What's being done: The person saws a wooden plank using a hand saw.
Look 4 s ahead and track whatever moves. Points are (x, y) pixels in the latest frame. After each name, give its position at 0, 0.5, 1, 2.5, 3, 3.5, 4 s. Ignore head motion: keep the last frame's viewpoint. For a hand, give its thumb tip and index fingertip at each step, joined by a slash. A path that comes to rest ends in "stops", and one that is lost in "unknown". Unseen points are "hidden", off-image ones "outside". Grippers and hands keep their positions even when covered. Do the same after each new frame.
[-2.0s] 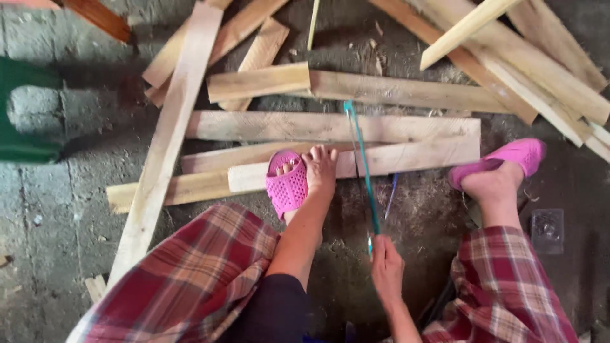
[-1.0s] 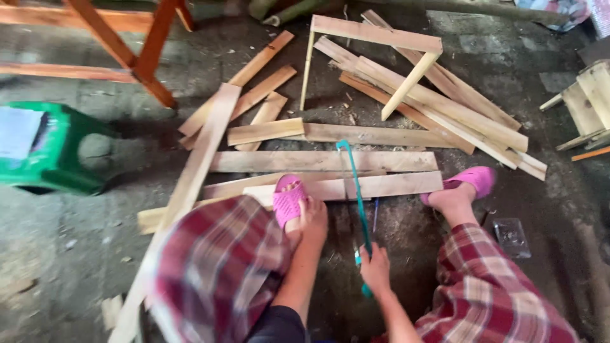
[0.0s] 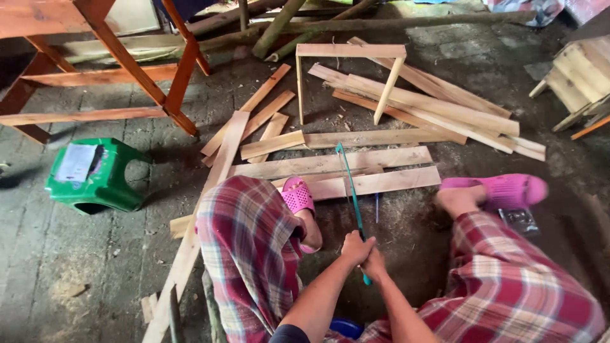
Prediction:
teal hacksaw: (355, 205) (353, 201) (361, 187) (358, 163) (358, 165) (357, 162) (360, 142)
left hand: (374, 240)/(360, 238) (373, 237)/(365, 239) (375, 229)/(372, 234) (367, 192)/(366, 198) (369, 199)/(367, 205) (368, 197)/(367, 200) (369, 183)/(368, 189)
right hand: (358, 259)/(361, 252) (363, 253)/(363, 249) (364, 216)/(368, 197) (374, 208)/(374, 198) (374, 206)/(374, 198) (357, 227)/(357, 223) (354, 212)/(354, 204)

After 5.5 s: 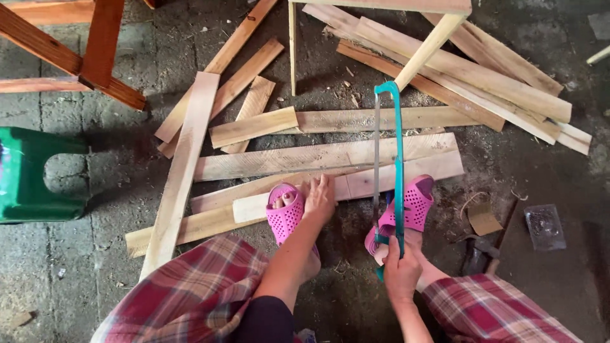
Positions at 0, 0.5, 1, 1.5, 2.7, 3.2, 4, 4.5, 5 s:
teal hacksaw: (396, 176) (433, 190) (550, 227) (402, 230) (368, 205) (366, 195) (372, 212) (370, 228) (373, 229)
pale plank with a saw cut: (348, 187) (359, 205) (387, 309) (361, 223) (356, 199) stops
left hand: (321, 199)/(330, 174) (331, 209)/(325, 200) (285, 262)/(274, 201) (327, 241)/(330, 223) (329, 207)/(338, 188) (334, 203)/(334, 191) (334, 200)/(334, 186) (336, 199)/(335, 191) (333, 207)/(330, 186)
right hand: (393, 241)/(388, 248) (493, 273)/(515, 299) outside (407, 280)/(400, 296) (376, 278)/(375, 280) (375, 262)/(375, 265) (387, 287)/(386, 293) (376, 300)/(379, 303) (508, 174)/(497, 189)

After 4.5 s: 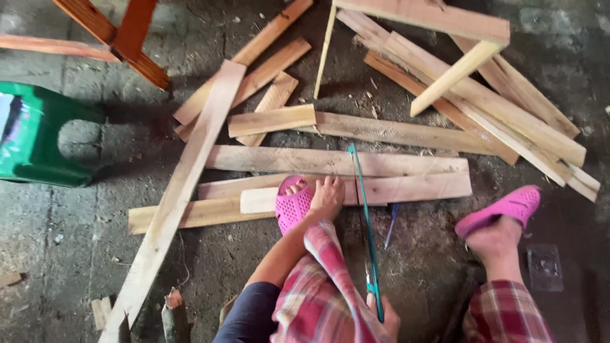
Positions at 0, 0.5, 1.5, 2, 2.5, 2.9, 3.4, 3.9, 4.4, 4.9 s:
teal hacksaw: (368, 227) (371, 228) (457, 242) (448, 234) (438, 225) (431, 226) (426, 224) (421, 223) (415, 221) (450, 237)
pale plank with a saw cut: (356, 192) (359, 193) (357, 173) (352, 166) (357, 194) (359, 204) (371, 203) (366, 204) (365, 202) (356, 175)
wide grayish plank: (336, 162) (336, 162) (337, 169) (363, 180) (224, 187) stops
left hand: (338, 194)/(338, 186) (334, 201)/(334, 180) (333, 190)/(333, 167) (328, 183)/(330, 159) (326, 195)/(333, 181) (330, 206)/(341, 190) (346, 201)/(351, 191) (318, 193)/(320, 179) (306, 194)/(307, 187) (324, 186)/(317, 158)
right hand: (364, 299)/(366, 303) (517, 191)/(503, 205) (462, 237)/(480, 211) unknown

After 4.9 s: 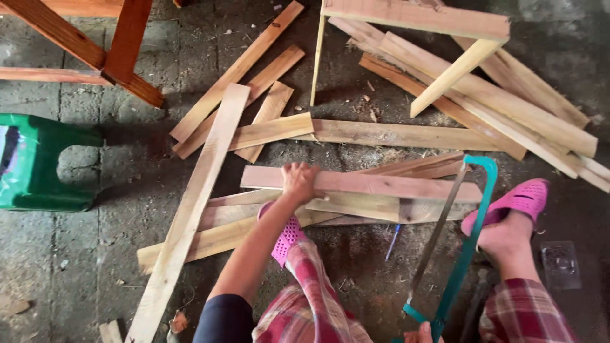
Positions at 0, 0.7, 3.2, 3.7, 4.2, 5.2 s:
teal hacksaw: (462, 248) (446, 262) hidden (445, 243) (423, 238) (429, 236)
pale plank with a saw cut: (360, 185) (359, 158) (352, 158) stops
long pale plank: (189, 212) (189, 212) (189, 212) (178, 200) (184, 192) (265, 212)
yellowish plank: (219, 239) (219, 239) (202, 212) (213, 194) stops
short wooden offcut: (355, 205) (355, 205) (355, 205) (355, 205) (355, 205) (415, 241)
left hand: (328, 198)/(319, 170) (318, 173)/(315, 144) (225, 223)/(242, 200) (242, 197)/(226, 177) (207, 187)/(185, 168) (300, 224)/(306, 189)

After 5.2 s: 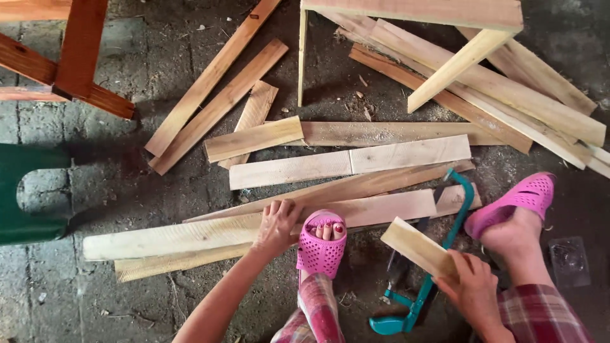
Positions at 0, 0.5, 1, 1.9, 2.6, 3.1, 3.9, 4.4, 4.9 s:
teal hacksaw: (438, 252) (438, 252) (438, 252) (458, 264) (552, 335) (533, 341) (521, 324) (520, 341) (429, 301)
pale plank with a saw cut: (351, 162) (351, 162) (351, 162) (365, 173) (375, 210) (382, 236) (386, 234) (398, 246) (384, 263)
long pale plank: (262, 227) (272, 239) (216, 255) stops
short wooden offcut: (426, 252) (359, 223) (357, 221) (375, 219) (375, 219) hidden hidden hidden hidden
left hand: (300, 238)/(305, 200) (295, 251)/(300, 215) (308, 208)/(305, 184) (336, 171)/(332, 162) (341, 198)/(345, 194) (356, 241)/(354, 223) (363, 254)/(362, 221) (355, 270)/(345, 227) (335, 281)/(344, 250)
right hand: (437, 283)/(448, 251) (386, 234)/(379, 211) (376, 240)/(374, 209) (429, 305)/(431, 311) outside outside outside outside (416, 336)/(412, 333)

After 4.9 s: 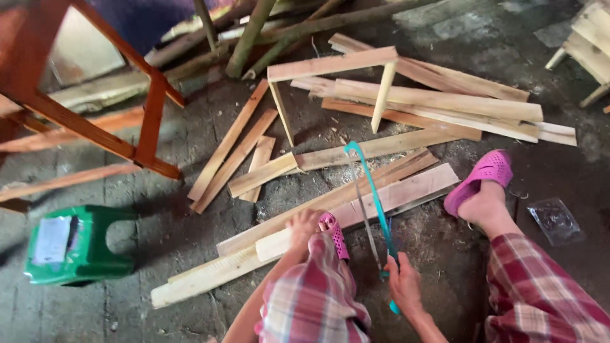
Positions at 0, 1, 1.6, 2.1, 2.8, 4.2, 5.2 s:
teal hacksaw: (380, 217) (357, 202) (358, 199) (346, 179) (357, 199) (388, 211) (356, 175)
pale plank with a saw cut: (355, 212) (352, 202) (353, 197) stops
left hand: (324, 234)/(326, 210) (339, 209)/(331, 197) (338, 204)/(332, 199) (334, 204)/(331, 201) (336, 204)/(331, 199) (337, 210)/(334, 203) (336, 205)/(334, 196)
right hand: (392, 262)/(390, 263) (380, 259)/(385, 244) (379, 265)/(388, 246) (368, 229)/(368, 231) (383, 254)/(382, 247) (416, 277)/(418, 273) (371, 227)/(371, 226)

